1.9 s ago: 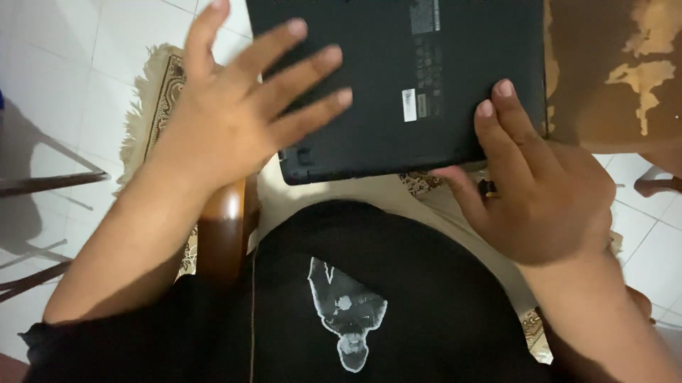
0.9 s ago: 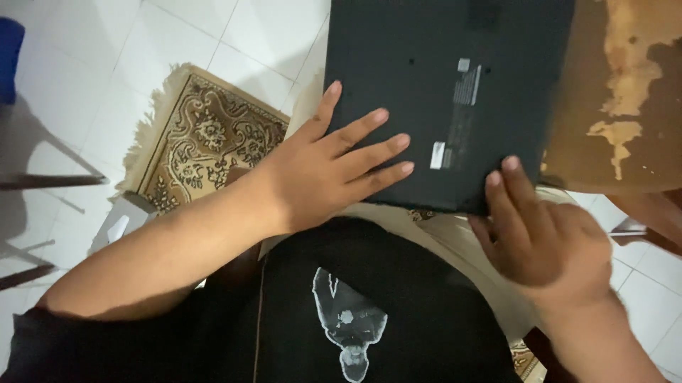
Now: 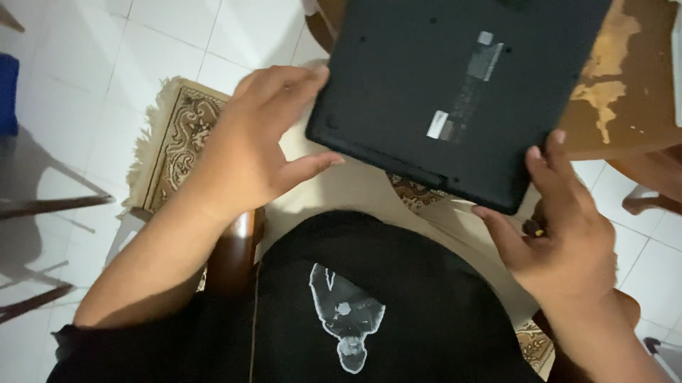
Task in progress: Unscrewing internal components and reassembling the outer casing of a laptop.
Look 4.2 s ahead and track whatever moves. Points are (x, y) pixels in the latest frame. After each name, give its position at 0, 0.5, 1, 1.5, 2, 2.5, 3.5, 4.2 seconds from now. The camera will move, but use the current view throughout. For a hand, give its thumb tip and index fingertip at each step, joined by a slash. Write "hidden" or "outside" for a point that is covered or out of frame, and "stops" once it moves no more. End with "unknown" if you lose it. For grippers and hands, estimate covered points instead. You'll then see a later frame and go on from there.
black laptop: (464, 74) (431, 84) (431, 84) (431, 84) (431, 84) (451, 73) (379, 61) (384, 28)
black laptop bottom cover: (467, 69) (471, 71) (470, 74) (447, 73) (448, 75) (460, 67) (400, 60) (411, 30)
yellow and black screwdriver: (535, 229) (554, 217) (576, 203) (554, 225) (553, 214) (563, 209) (387, 184) (435, 111)
left hand: (344, 161)/(324, 74) (309, 118)/(322, 93) (322, 120)/(327, 97) (301, 126)/(304, 103) (309, 134)/(314, 113) (325, 130)/(325, 106) (315, 148)/(341, 143) (329, 133)/(321, 137)
right hand: (482, 214)/(535, 155) (525, 190)/(603, 132) (539, 191)/(551, 161) (503, 204)/(536, 194) (508, 194)/(540, 177) (509, 183)/(542, 152) (363, 170)/(350, 124) (391, 132)/(390, 61)

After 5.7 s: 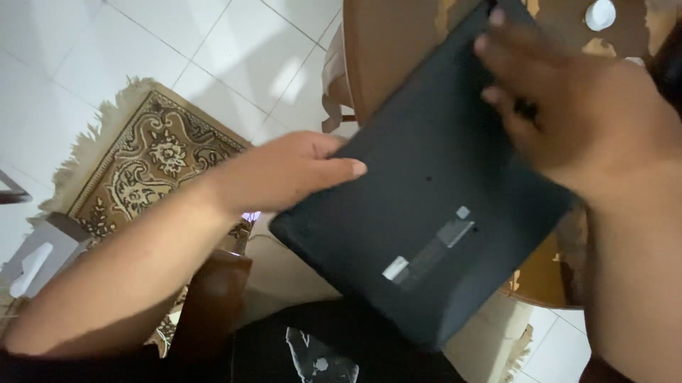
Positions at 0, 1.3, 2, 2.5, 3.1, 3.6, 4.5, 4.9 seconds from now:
black laptop: (432, 186) (447, 165) (465, 173) (475, 180) (444, 168) (464, 169) (443, 157) (449, 158)
black laptop bottom cover: (432, 186) (428, 158) (433, 163) (440, 169) (427, 160) (452, 159) (426, 150) (429, 152)
yellow and black screwdriver: (525, 109) (612, 98) (615, 100) (620, 98) (587, 86) (591, 90) (600, 98) (609, 96)
left hand: (364, 166)/(376, 190) (514, 188)/(528, 81) (423, 285)/(531, 209) (436, 298)/(544, 217) (384, 282)/(392, 181) (308, 250)/(268, 169) (564, 147)/(558, 104) (549, 157)/(536, 118)
right hand: (505, 97)/(485, 37) (567, 115)/(583, 79) (572, 121)/(586, 84) (573, 122)/(582, 83) (534, 108)/(550, 76) (568, 126)/(532, 86) (560, 114)/(581, 102) (560, 121)/(590, 110)

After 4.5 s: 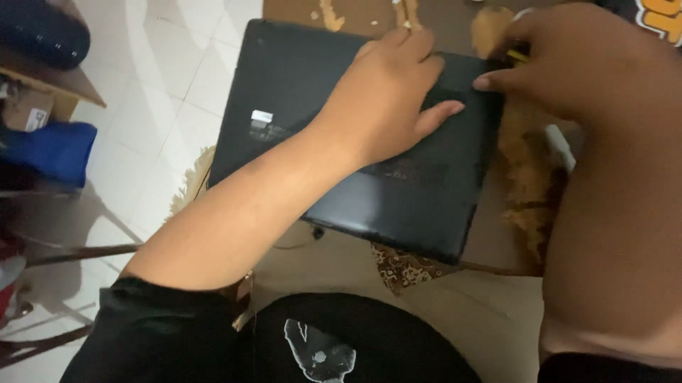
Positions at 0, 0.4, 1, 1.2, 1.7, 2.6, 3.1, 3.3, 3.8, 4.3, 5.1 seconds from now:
black laptop: (357, 140) (357, 141) (353, 134) (353, 139) (356, 142) (351, 141) (349, 141) (346, 142) (350, 150) (344, 155) (366, 162)
black laptop bottom cover: (357, 140) (357, 141) (353, 134) (353, 139) (356, 142) (351, 141) (349, 141) (346, 142) (350, 150) (344, 155) (366, 162)
yellow and black screwdriver: (517, 54) (520, 50) (507, 54) (506, 56) (507, 62) (487, 86) (483, 92) (485, 97) (491, 109) (497, 121) (455, 327)
left hand: (456, 107)/(432, 72) (456, 119)/(425, 89) (428, 280)/(472, 208) (434, 274)/(464, 228) (433, 276)/(458, 244) (456, 256)/(461, 260) (446, 255)/(451, 259) (444, 256)/(454, 260) (411, 239)/(455, 225) (299, 259)/(309, 247) (310, 151)/(277, 96)
right hand: (480, 80)/(508, 64) (478, 86)/(515, 67) (470, 86)/(528, 54) (474, 84)/(513, 53) (475, 93)/(513, 66) (472, 104)/(500, 91) (495, 101)/(499, 93) (519, 98)/(505, 78) (479, 97)/(494, 62) (473, 136)/(476, 93) (413, 319)/(455, 252)

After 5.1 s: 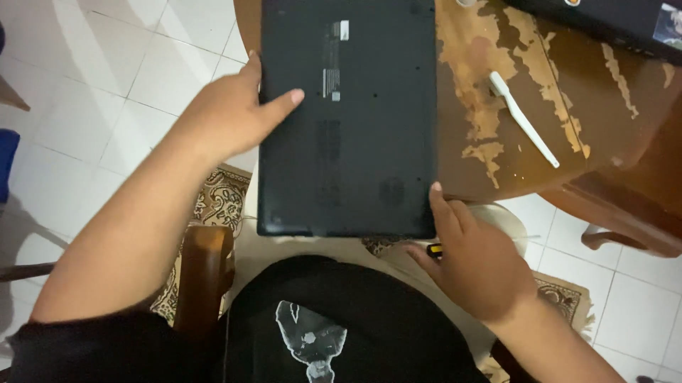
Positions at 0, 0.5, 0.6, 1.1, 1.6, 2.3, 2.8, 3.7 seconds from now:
black laptop: (347, 106) (353, 106) (352, 108) (345, 120) (348, 120) (353, 137) (355, 142) (366, 160)
black laptop bottom cover: (347, 106) (353, 106) (352, 108) (345, 120) (348, 120) (353, 137) (355, 142) (363, 136)
yellow and black screwdriver: (436, 250) (434, 250) (434, 249) (428, 251) (436, 261) (432, 259) (435, 254) (566, 266)
left hand: (298, 93)/(257, 49) (287, 162)/(258, 115) (287, 205)/(264, 147) (272, 229)/(257, 165) (275, 227)/(264, 167) (289, 226)/(262, 162) (264, 192)/(283, 174) (224, 240)/(230, 169)
right hand: (400, 250)/(429, 187) (403, 246)/(419, 192) (404, 244)/(418, 190) (405, 240)/(420, 190) (414, 234)/(428, 209) (442, 225)/(433, 219) (437, 229)/(435, 212) (545, 206)/(566, 187)

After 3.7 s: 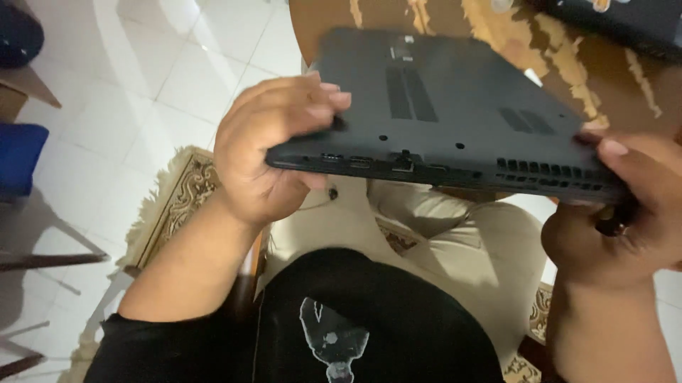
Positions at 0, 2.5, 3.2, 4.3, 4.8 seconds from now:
black laptop: (437, 122) (478, 134) (451, 136) (408, 171) (379, 167)
black laptop bottom cover: (437, 101) (475, 122) (456, 123) (411, 162) (380, 163)
yellow and black screwdriver: (613, 226) hidden (623, 242) (489, 268) (470, 213)
left hand: (322, 178)/(327, 122) (367, 157)/(365, 117) (317, 166)/(315, 160) (459, 271)/(471, 260) (438, 260)/(433, 256)
right hand: (590, 174)/(611, 154) (677, 189)/(677, 152) (558, 224)/(593, 179) (464, 239)/(454, 210) (442, 205)/(450, 178)

